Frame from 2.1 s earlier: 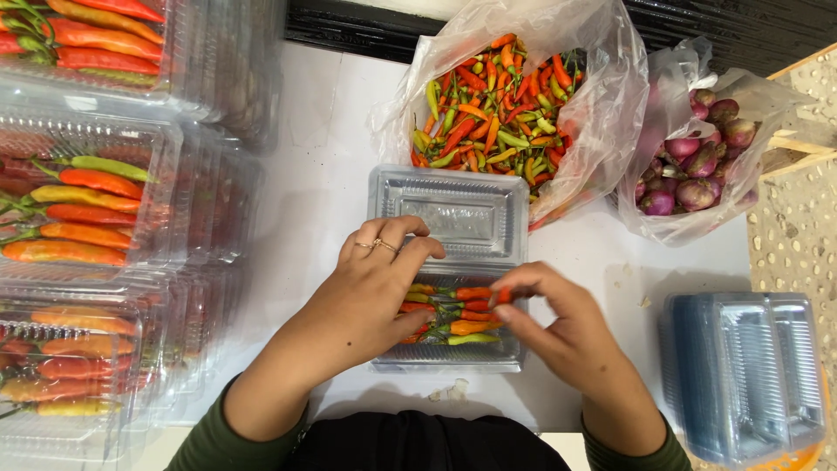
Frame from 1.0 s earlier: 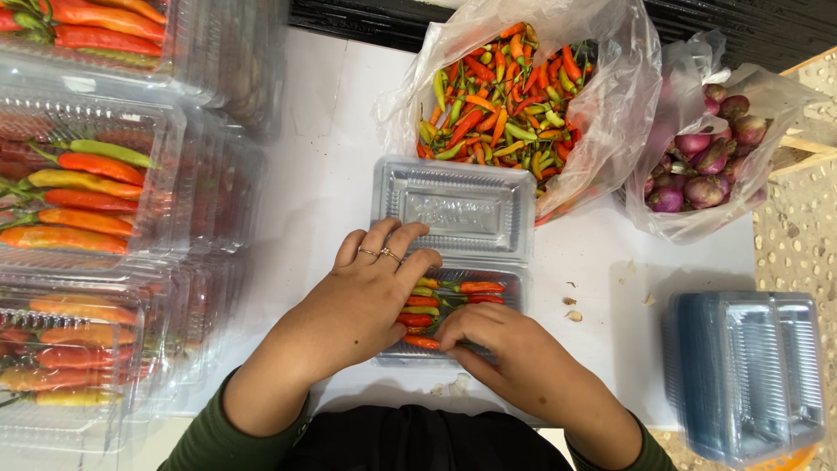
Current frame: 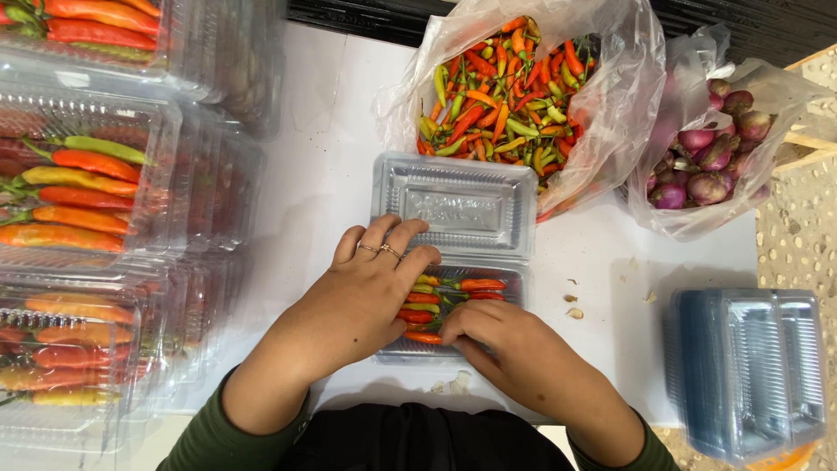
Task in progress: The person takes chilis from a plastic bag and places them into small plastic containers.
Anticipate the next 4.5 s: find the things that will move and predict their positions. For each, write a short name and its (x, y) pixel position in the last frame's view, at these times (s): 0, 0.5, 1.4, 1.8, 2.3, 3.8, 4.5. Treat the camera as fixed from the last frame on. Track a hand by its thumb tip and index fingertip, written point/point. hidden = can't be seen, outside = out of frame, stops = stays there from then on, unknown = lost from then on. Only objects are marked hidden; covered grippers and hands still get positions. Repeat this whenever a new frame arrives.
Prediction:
yellow-orange chili: hidden hidden (502, 113) (500, 173) (474, 319) (483, 322) (483, 322)
left hand: (391, 318)/(433, 268) (397, 322)/(432, 270) (454, 239)/(425, 196) (459, 304)/(472, 232) (435, 302)/(488, 242) (390, 218)/(378, 163) (405, 233)/(383, 209)
right hand: (453, 341)/(447, 345) (443, 335)/(432, 342) (496, 118)/(504, 102) (508, 184)/(498, 180) (490, 341)/(484, 345) (538, 254)/(545, 219) (550, 252)/(545, 248)

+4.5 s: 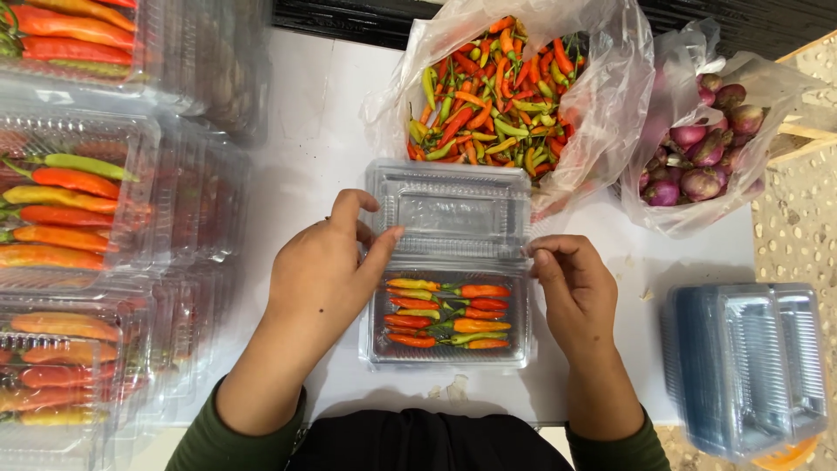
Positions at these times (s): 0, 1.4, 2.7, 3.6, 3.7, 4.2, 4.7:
clear plastic clamshell container: (447, 263) (486, 230) outside outside outside outside outside
red-orange chili: (412, 340) (437, 303) outside outside outside outside outside
yellow-orange chili: (480, 326) (507, 306) (14, 366) outside outside outside outside
left hand: (394, 237)/(371, 214) (405, 245)/(416, 224) outside outside outside outside (399, 317)/(401, 278)
right hand: (541, 251)/(536, 247) (574, 271)/(585, 204) (36, 313)/outside (47, 398)/outside (42, 390)/outside (109, 331)/(45, 273) (450, 238)/(428, 210)

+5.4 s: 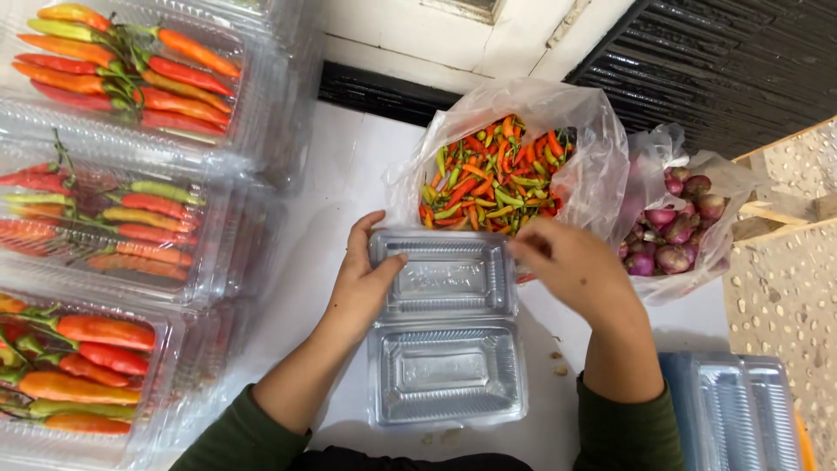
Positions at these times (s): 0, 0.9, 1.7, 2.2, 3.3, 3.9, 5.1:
clear plastic clamshell container: (445, 324) (438, 301) stops
yellow-green chili: hidden (445, 268) (409, 322) stops
red chili: hidden hidden hidden hidden (505, 187) (485, 294) (406, 340)
left hand: (404, 259)/(384, 214) (377, 232)/(375, 206) (405, 253)/(414, 231) (427, 281)/(425, 285) (422, 278)/(420, 280) (411, 266)/(417, 268) (411, 271)/(415, 271)
right hand: (511, 248)/(512, 250) (456, 282)/(439, 260) (440, 290)/(434, 282) (478, 131)/(481, 127) (519, 203)/(512, 185) (493, 307)/(498, 299) (420, 353)/(432, 341)

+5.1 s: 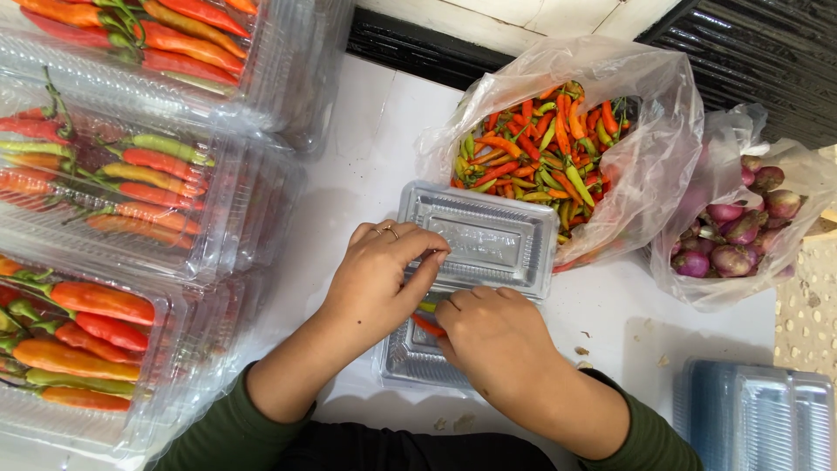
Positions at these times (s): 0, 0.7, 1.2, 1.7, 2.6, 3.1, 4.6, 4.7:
right hand: (440, 339)/(453, 329) (453, 327)/(464, 325) (461, 317)/(472, 303) (578, 202)/(574, 188) (461, 324)/(450, 307) (414, 347)/(430, 335) (424, 347)/(432, 334) (423, 349)/(430, 336)

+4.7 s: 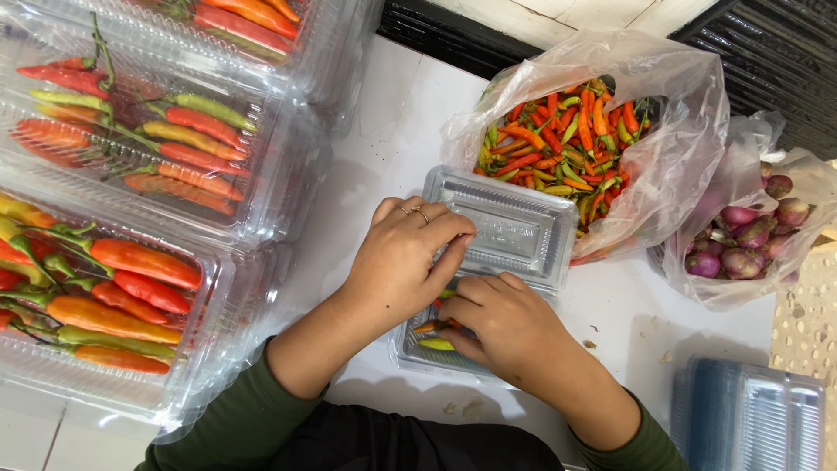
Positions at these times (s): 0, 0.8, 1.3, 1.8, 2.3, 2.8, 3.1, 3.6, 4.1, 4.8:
yellow-green chili: (437, 344) (437, 344) (440, 343) (436, 331) (434, 331) (450, 321) (451, 322) (450, 319) (439, 322) (439, 322)
small brownish-orange chili: (429, 327) (637, 173) hidden hidden hidden hidden hidden hidden hidden hidden
left hand: (465, 235)/(468, 238) (465, 237)/(469, 241) (466, 248)/(465, 251) (466, 256)/(464, 256) (465, 267)/(460, 270) (450, 307)/(445, 293) (440, 324)/(450, 295) (437, 315)/(447, 291) (465, 283)/(467, 269) (445, 225)/(452, 180)
right hand: (440, 333)/(447, 320) (643, 186)/(666, 163) (456, 354)/(461, 340) (471, 333)/(476, 314) (436, 356)/(450, 339) (455, 332)/(479, 321) (455, 333)/(478, 320) (452, 326)/(473, 311) (465, 325)/(482, 299) (532, 153)/(551, 137)

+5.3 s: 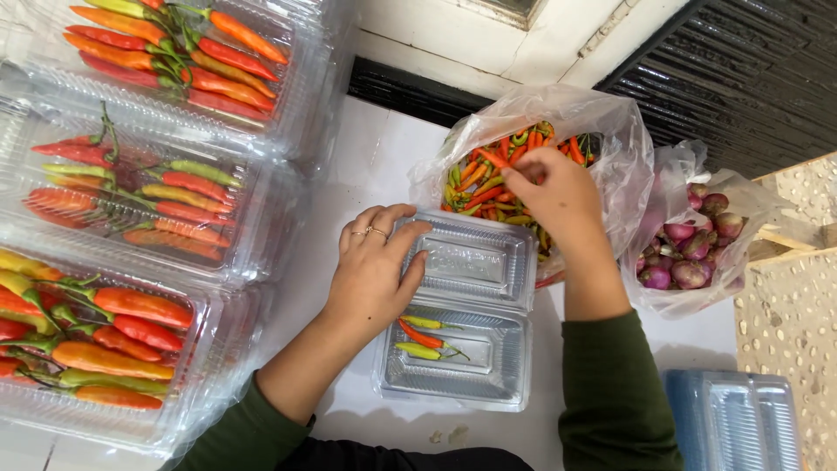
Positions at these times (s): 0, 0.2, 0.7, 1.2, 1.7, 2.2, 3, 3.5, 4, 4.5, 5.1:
pair of orange-red chilis: (496, 160) (511, 196) (431, 366) (423, 370) stops
pair of orange chilis: hidden hidden hidden hidden hidden hidden (560, 169) (521, 285) (506, 335) (493, 333) (479, 336)
left hand: (420, 255)/(427, 231) (424, 255)/(434, 236) (416, 251)/(432, 243) (416, 251)/(432, 242) (423, 254)/(436, 247) (430, 263)/(440, 250) (409, 242)/(423, 216) (506, 328)/(513, 282) (483, 337)/(480, 334) (474, 331)/(469, 326) (449, 326)/(459, 323)
right hand: (496, 178)/(513, 171) (523, 206)/(525, 200) (438, 382)/(445, 358) (469, 360)/(457, 352) (469, 379)/(468, 377) (553, 251)/(556, 237) (550, 181)/(558, 157) (510, 301)/(508, 270) (537, 322)/(542, 283) (517, 339)/(511, 323) (483, 351)/(485, 329)

